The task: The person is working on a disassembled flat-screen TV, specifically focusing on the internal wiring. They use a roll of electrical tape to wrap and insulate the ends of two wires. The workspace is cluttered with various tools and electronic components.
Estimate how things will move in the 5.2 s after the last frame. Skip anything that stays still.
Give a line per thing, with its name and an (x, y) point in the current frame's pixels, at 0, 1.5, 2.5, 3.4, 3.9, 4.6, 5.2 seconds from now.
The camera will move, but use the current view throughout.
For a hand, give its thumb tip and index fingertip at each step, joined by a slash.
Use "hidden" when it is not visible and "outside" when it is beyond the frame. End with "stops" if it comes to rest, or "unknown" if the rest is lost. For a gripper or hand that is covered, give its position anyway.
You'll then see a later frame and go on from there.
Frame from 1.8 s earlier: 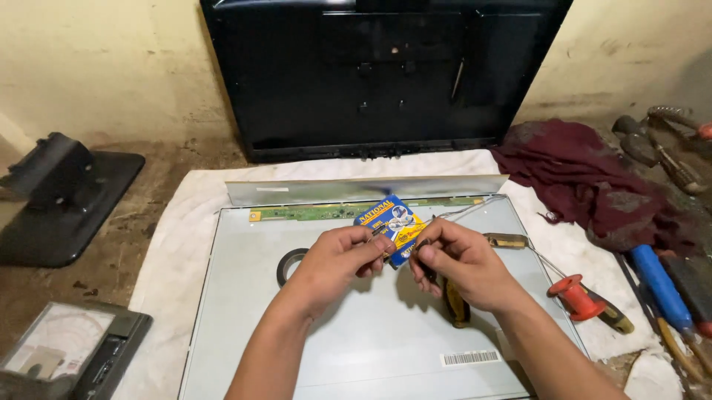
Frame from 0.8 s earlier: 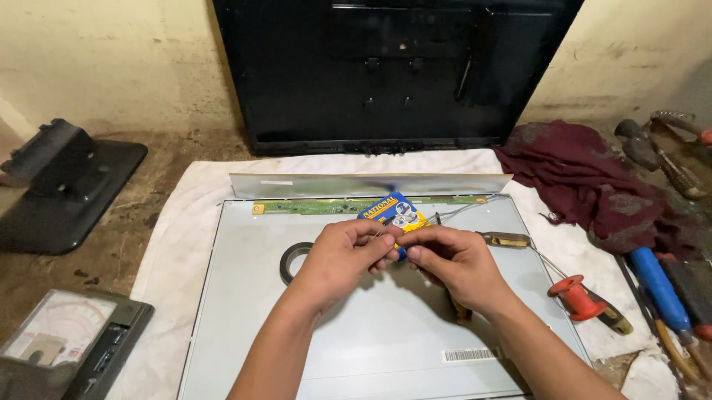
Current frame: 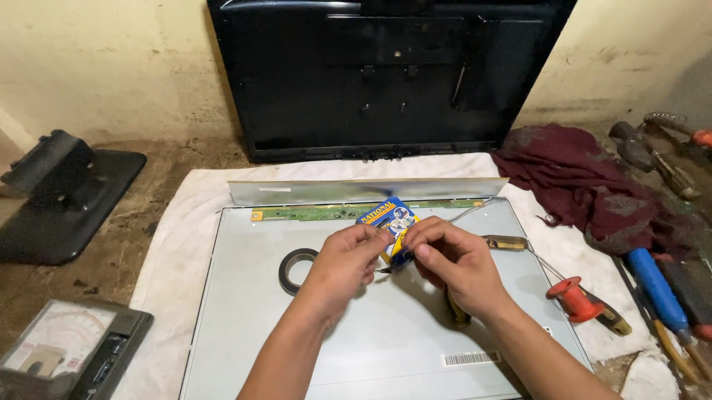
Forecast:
left hand: (389, 236)/(393, 244) (409, 246)/(407, 244) (391, 253)/(395, 248) (396, 256)/(396, 250) (398, 257)/(398, 244) (385, 231)/(363, 207) (399, 252)/(405, 244)
right hand: (418, 245)/(414, 250) (411, 243)/(413, 231) (418, 242)/(411, 241) (409, 245)/(406, 242) (413, 246)/(409, 239) (414, 245)/(411, 242) (422, 242)/(417, 238)

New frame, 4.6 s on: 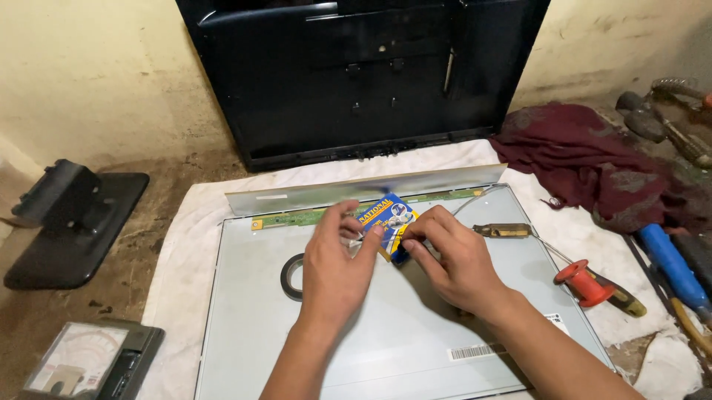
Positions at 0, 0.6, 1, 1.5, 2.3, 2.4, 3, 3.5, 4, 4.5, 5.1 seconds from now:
thin grey and white wires: (396, 244) (402, 247) (404, 256) (404, 267) (408, 266) (409, 267) (408, 268) (411, 270) (409, 269) (406, 267) (401, 268)
short strip of black electrical tape: (400, 254) (404, 249) (408, 247) (402, 248) (398, 232) (400, 230) (407, 235) (410, 240) (409, 239) (408, 244) (387, 237)
left hand: (376, 229)/(355, 206) (392, 248)/(398, 240) (400, 243)/(398, 238) (393, 234)/(394, 238) (407, 248)/(384, 242) (409, 248)/(392, 244) (404, 249)/(403, 238) (402, 252)/(408, 242) (405, 238)/(405, 235) (402, 243)/(401, 237) (376, 231)/(374, 230)
right hand: (408, 241)/(405, 237) (414, 237)/(409, 233) (414, 233)/(411, 235) (408, 234)/(407, 235) (416, 227)/(414, 227) (414, 229)/(413, 228) (406, 237)/(405, 228) (418, 234)/(421, 229) (417, 235)/(419, 228) (412, 237)/(413, 236) (674, 230)/(658, 216)

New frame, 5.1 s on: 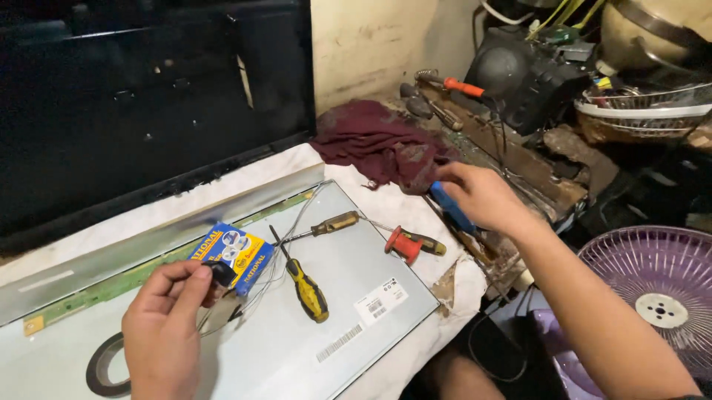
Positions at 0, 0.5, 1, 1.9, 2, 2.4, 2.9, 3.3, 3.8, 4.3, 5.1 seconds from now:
cutting pliers with black and red handles: (465, 200) (492, 184) (254, 237) (239, 271) (239, 271) (236, 269) (242, 259) (233, 270) (230, 269) (236, 270) (269, 233)
left hand: (206, 271)/(204, 271) (219, 269)/(220, 267) (219, 268)/(225, 266) (215, 270)/(222, 265) (216, 269)/(222, 264) (215, 269)/(216, 261) (210, 267)/(213, 261) (215, 267)/(219, 263) stops
right hand: (445, 184)/(435, 177) (494, 197)/(501, 178) (272, 238)/(251, 203) (258, 274)/(237, 256) (257, 273)/(236, 255) (256, 274)/(235, 252) (267, 260)/(248, 233) (258, 274)/(231, 253) (256, 274)/(229, 251) (264, 276)/(230, 253) (280, 234)/(267, 202)

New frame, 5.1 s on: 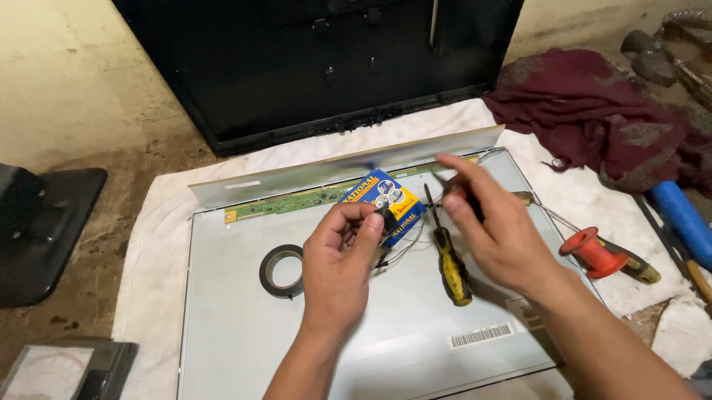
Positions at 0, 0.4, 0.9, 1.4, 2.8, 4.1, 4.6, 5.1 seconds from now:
thin grey and white wires: (403, 247) (406, 246) (419, 240) (415, 272) (408, 271) (403, 263) (404, 270) (404, 288)
short strip of black electrical tape: (388, 220) (394, 222) (419, 237) (417, 237) (402, 243) (402, 253) (409, 262) (408, 255)
cutting pliers with black and red handles: (469, 200) (532, 193) stops
left hand: (377, 218)/(379, 218) (383, 222)/(382, 221) (409, 239)/(411, 237) (410, 236)/(426, 251) (390, 233)/(392, 252) (397, 242)/(399, 242) (407, 267)/(407, 267) (406, 275)/(410, 266)
right hand: (450, 198)/(440, 158) (458, 181)/(459, 138) (423, 236)/(425, 228) (426, 234)/(430, 228) (423, 245)/(417, 246) (420, 250)/(416, 249) (421, 252)/(417, 251) (426, 245)/(421, 249)

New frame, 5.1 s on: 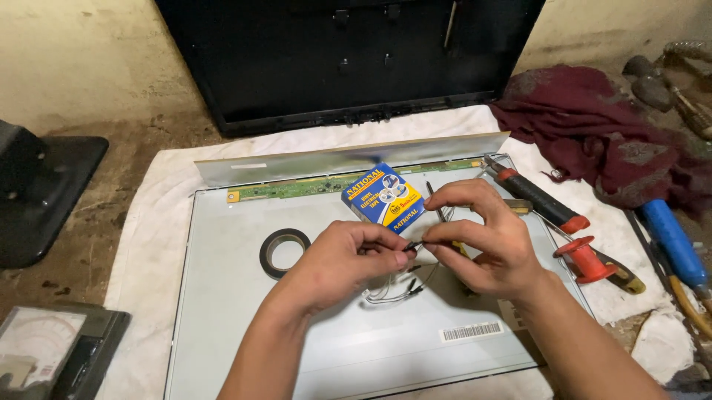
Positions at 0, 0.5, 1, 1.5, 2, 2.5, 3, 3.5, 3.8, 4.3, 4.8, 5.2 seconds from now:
thin grey and white wires: (405, 278) (400, 269) (398, 258) (410, 239) (411, 250) (409, 246) (411, 265) (412, 257) (412, 253) (413, 254) (413, 255) (410, 249)
short strip of black electrical tape: (412, 247) (405, 238) (407, 242) (408, 237) (411, 236) (411, 222) (417, 227) (413, 212) (418, 219) (416, 229) (412, 235) (417, 231)
left hand: (408, 266)/(411, 259) (390, 238)/(399, 236) (403, 233)/(400, 228) (407, 224)/(403, 221) (410, 229)/(407, 225) (397, 223)/(398, 211) (413, 226)/(397, 252) (409, 229)/(415, 223) (410, 230)/(417, 217) (402, 233)/(415, 230) (411, 235)/(408, 227) (406, 234)/(406, 225)
right hand: (431, 238)/(427, 241) (429, 247)/(423, 254) (425, 246)/(422, 252) (420, 234)/(413, 216) (418, 228)/(414, 225) (424, 223)/(416, 213) (425, 215)/(421, 214) (425, 219)/(424, 218) (421, 218)/(419, 205) (428, 224)/(422, 225) (421, 231)/(416, 237) (418, 228)/(420, 224)

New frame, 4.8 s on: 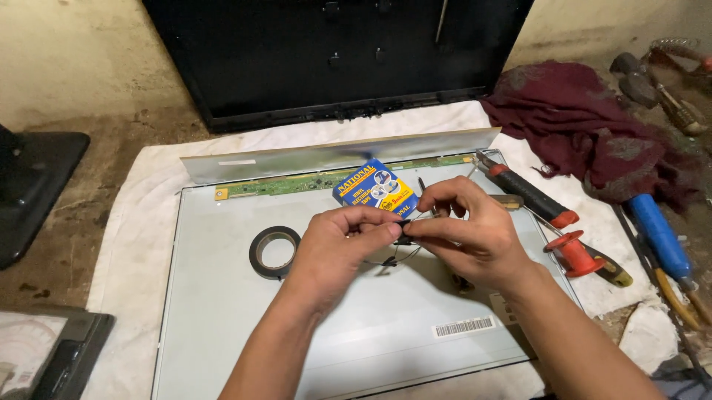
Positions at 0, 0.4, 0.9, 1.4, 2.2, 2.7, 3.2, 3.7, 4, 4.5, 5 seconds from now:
thin grey and white wires: (405, 251) (402, 245) (402, 247) (399, 245) (410, 256) (411, 253) (409, 254) (403, 245) (409, 237) (407, 230) (407, 239)
short strip of black electrical tape: (404, 231) (408, 227) (407, 223) (402, 226) (406, 212) (410, 212) (408, 228) (407, 227) (407, 223) (406, 214) (409, 215)
right hand: (413, 227)/(407, 232) (410, 223)/(412, 219) (412, 215)/(412, 218) (407, 225)/(407, 221) (417, 215)/(410, 211) (419, 210)/(414, 203) (421, 217)/(411, 225) (410, 222)/(411, 220) (414, 215)/(415, 217) (417, 212)/(411, 212) (420, 221)/(418, 211)

